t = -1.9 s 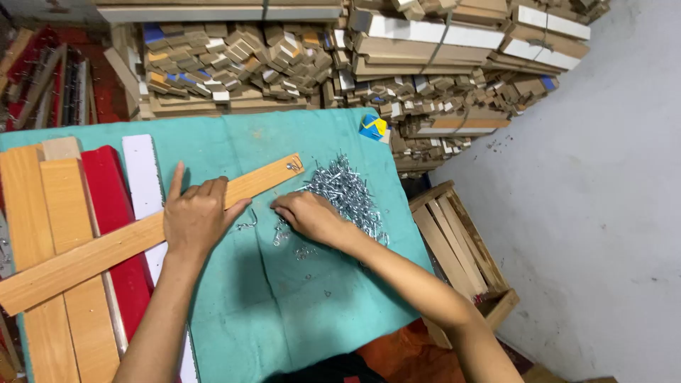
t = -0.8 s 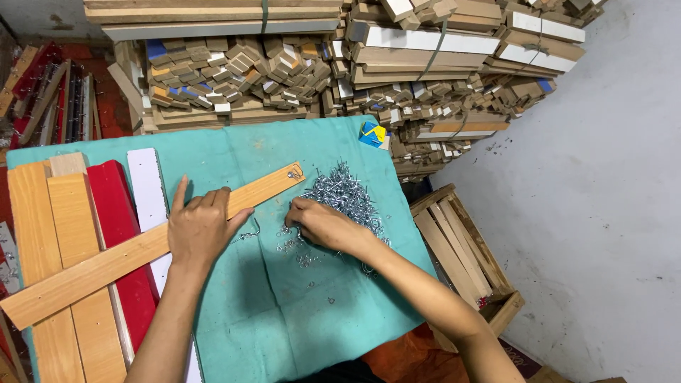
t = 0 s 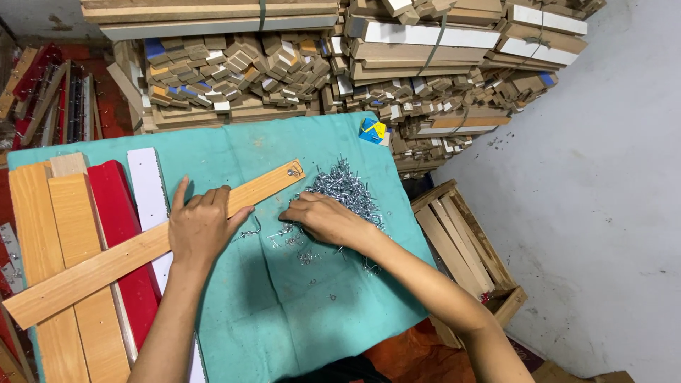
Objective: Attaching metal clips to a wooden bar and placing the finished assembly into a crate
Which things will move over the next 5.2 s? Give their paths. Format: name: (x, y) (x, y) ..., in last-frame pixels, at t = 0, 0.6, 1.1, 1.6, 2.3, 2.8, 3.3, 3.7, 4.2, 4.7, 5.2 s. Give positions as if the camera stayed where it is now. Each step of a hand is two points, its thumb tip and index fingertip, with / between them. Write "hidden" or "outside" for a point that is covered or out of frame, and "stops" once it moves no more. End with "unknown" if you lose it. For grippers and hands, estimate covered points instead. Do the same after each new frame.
metal hook clip: hidden hidden (277, 219) (266, 209) (265, 198) (264, 198) (263, 196) hidden hidden hidden hidden
right hand: (305, 221)/(285, 219) (290, 240)/(290, 233) (278, 224)/(278, 222) (265, 211)/(252, 215) (267, 203)/(271, 213) (267, 201)/(272, 208) (265, 198)/(272, 206) (266, 198)/(271, 201) (267, 197)/(263, 196) (267, 198)/(270, 204) (269, 207)/(270, 202)

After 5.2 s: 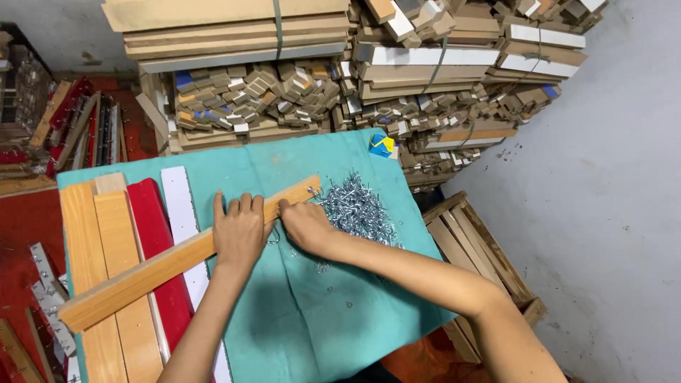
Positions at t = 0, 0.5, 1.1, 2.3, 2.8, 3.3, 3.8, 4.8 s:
light wooden bar: (193, 251) (191, 252) (191, 250) (188, 247) (190, 249) (214, 236) (230, 223) (240, 225)
metal hook clip: hidden hidden hidden hidden hidden (289, 197) (303, 182) (307, 183)
metal hook clip: (273, 238) (273, 238) (273, 238) (273, 238) (273, 238) (273, 238) (273, 238) (282, 213)
left hand: (271, 224)/(256, 207) (261, 213)/(255, 201) (260, 211)/(255, 198) (252, 203)/(251, 196) (256, 213)/(252, 198) (259, 205)/(259, 190) (260, 222)/(251, 200) (254, 235)/(237, 217)
right hand: (289, 218)/(289, 214) (288, 214)/(287, 213) (280, 212)/(282, 220) (281, 202)/(278, 204) (281, 209)/(279, 204) (288, 190)/(287, 205) (293, 225)/(294, 215) (278, 223)/(281, 217)

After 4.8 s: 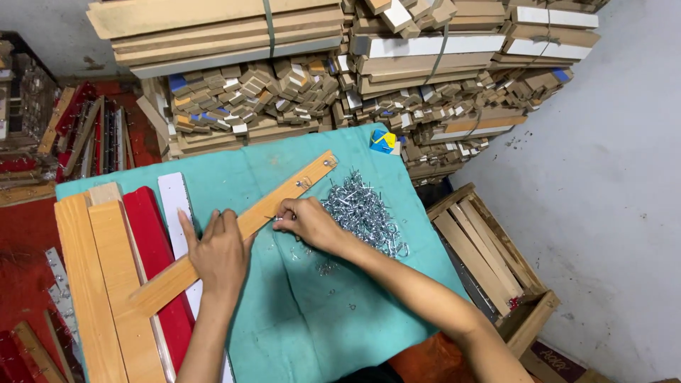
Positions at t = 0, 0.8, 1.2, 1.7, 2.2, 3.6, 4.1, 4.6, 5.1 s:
metal hook clip: (278, 217) (272, 218) (269, 218) hidden hidden (259, 208) stops
metal hook clip: hidden hidden hidden hidden hidden hidden (308, 233) (296, 238) (293, 239)
metal hook clip: hidden hidden hidden hidden hidden hidden (297, 234) (284, 244) (284, 244)
left hand: (251, 239)/(232, 223) (253, 238)/(236, 216) (252, 237)/(239, 214) (252, 239)/(240, 215) (253, 236)/(239, 215) (256, 235)/(236, 216) (238, 253)/(219, 232) (232, 260)/(209, 236) (284, 250)/(280, 249)
right hand: (274, 228)/(277, 220) (270, 224)/(279, 222) (273, 221)/(279, 226) (277, 224)/(282, 228) (267, 218)/(270, 224) (308, 244)/(306, 236) (308, 222)/(309, 224) (298, 225)/(293, 229) (295, 226)/(288, 228)

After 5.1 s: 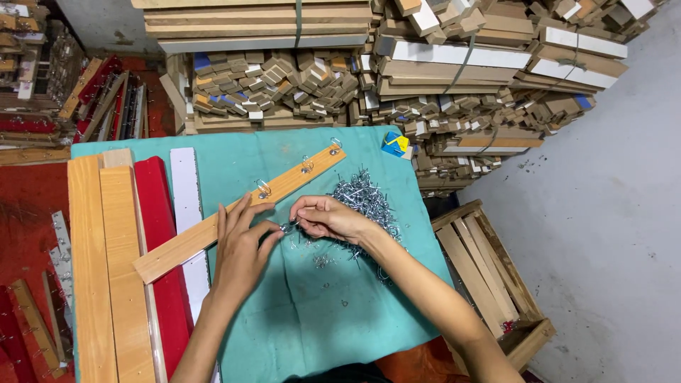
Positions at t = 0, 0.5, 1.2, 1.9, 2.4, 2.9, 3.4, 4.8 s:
light wooden bar: (242, 213) (242, 212) (243, 210) (240, 212) (242, 208) (252, 202) (252, 203) (265, 204)
metal hook clip: (306, 166) (307, 165) (308, 162) (305, 165) (303, 165) (311, 158) (312, 158) (321, 159)
metal hook clip: (263, 190) (264, 190) (265, 188) (263, 189) (262, 190) (277, 186) (278, 186) (287, 191)
metal hook clip: (295, 224) (281, 228) (299, 211) (269, 221) (234, 225) (244, 223) (245, 221) hidden
metal hook clip: (285, 229) (279, 215) (275, 215) (287, 207) (295, 201) stops
left hand: (284, 234)/(280, 233) (273, 228)/(271, 229) (268, 226)/(264, 228) (248, 227)/(234, 214) (220, 241)/(199, 224) (244, 226)/(218, 214) (243, 226)/(218, 213) (268, 242)/(254, 195)
right hand: (298, 212)/(291, 213) (280, 229)/(278, 230) (298, 212)/(298, 212) (270, 228)/(269, 227) (240, 225)/(243, 226) (248, 224)/(252, 226) (247, 222)/(251, 225) (309, 216)/(313, 218)

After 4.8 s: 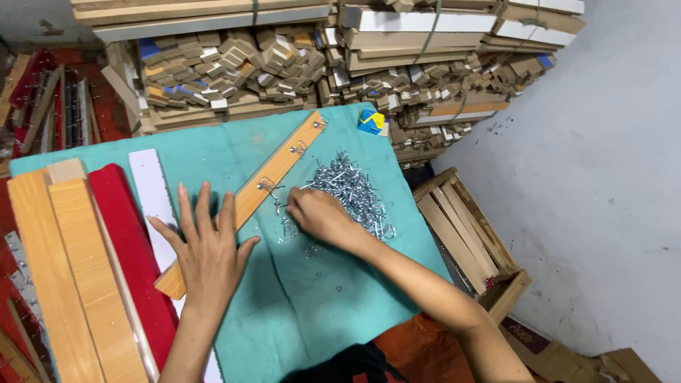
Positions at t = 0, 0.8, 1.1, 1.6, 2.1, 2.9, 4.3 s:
metal hook clip: (298, 148) (298, 150) (296, 151) (289, 152) (288, 156) (287, 157) (280, 159)
metal hook clip: (266, 185) (265, 186) (265, 186) (258, 186) (259, 189) (258, 190) (254, 193)
metal hook clip: (278, 196) (282, 193) (260, 230) (228, 286) (229, 282) (206, 276) hidden
left hand: (253, 241)/(231, 195) (212, 267)/(176, 236) (206, 281)/(175, 255) (196, 290)/(173, 263) (197, 289)/(172, 265) (197, 290)/(174, 269) (188, 290)/(171, 270)
right hand: (292, 208)/(297, 209) (285, 199)/(287, 196) (269, 229)/(269, 244) (232, 274)/(240, 298) (230, 285)/(237, 293) (215, 280)/(222, 277) (197, 285)/(212, 284)

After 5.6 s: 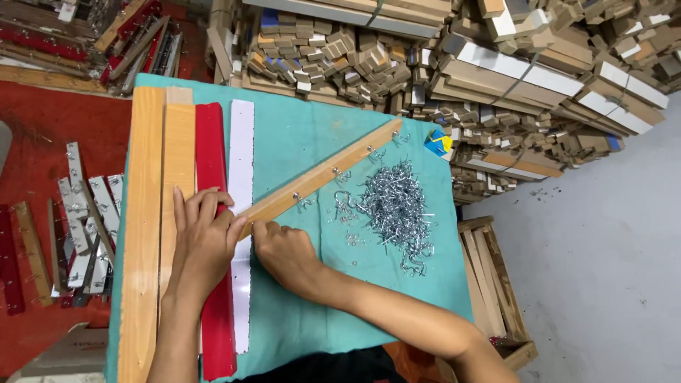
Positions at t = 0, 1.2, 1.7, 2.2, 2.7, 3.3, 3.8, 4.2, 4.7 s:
light wooden bar: (319, 177) (310, 162) (308, 157) (307, 158) (301, 156) (304, 155) (297, 152) (307, 173) (294, 177)
metal hook clip: (375, 153) (360, 129) (358, 125) (357, 126) (351, 121) (356, 124) hidden hidden hidden
metal hook clip: (342, 176) (332, 158) (331, 155) (329, 154) (323, 152) (327, 151) hidden hidden hidden
metal hook clip: (302, 201) (299, 191) (299, 189) (296, 188) (293, 186) (292, 183) (286, 172) (266, 187) (319, 188)
metal hook clip: hidden (263, 228) (258, 224) (254, 223) (255, 220) (256, 216) (238, 197) (209, 204) (205, 211)
left hand: (248, 218)/(233, 230) (256, 232)/(240, 228) (254, 230)/(244, 226) (251, 230)/(242, 227) (250, 232)/(242, 227) (245, 230)/(236, 223) (228, 207)/(218, 198) (205, 161)/(195, 142) (309, 192)/(294, 165)
right hand: (268, 233)/(268, 240) (269, 234)/(275, 233) (260, 224)/(266, 235) (255, 220)/(263, 229) (253, 219)/(254, 235) (257, 225)/(267, 214) (314, 147)/(307, 132) (311, 175)/(304, 156) (328, 192)/(329, 153)

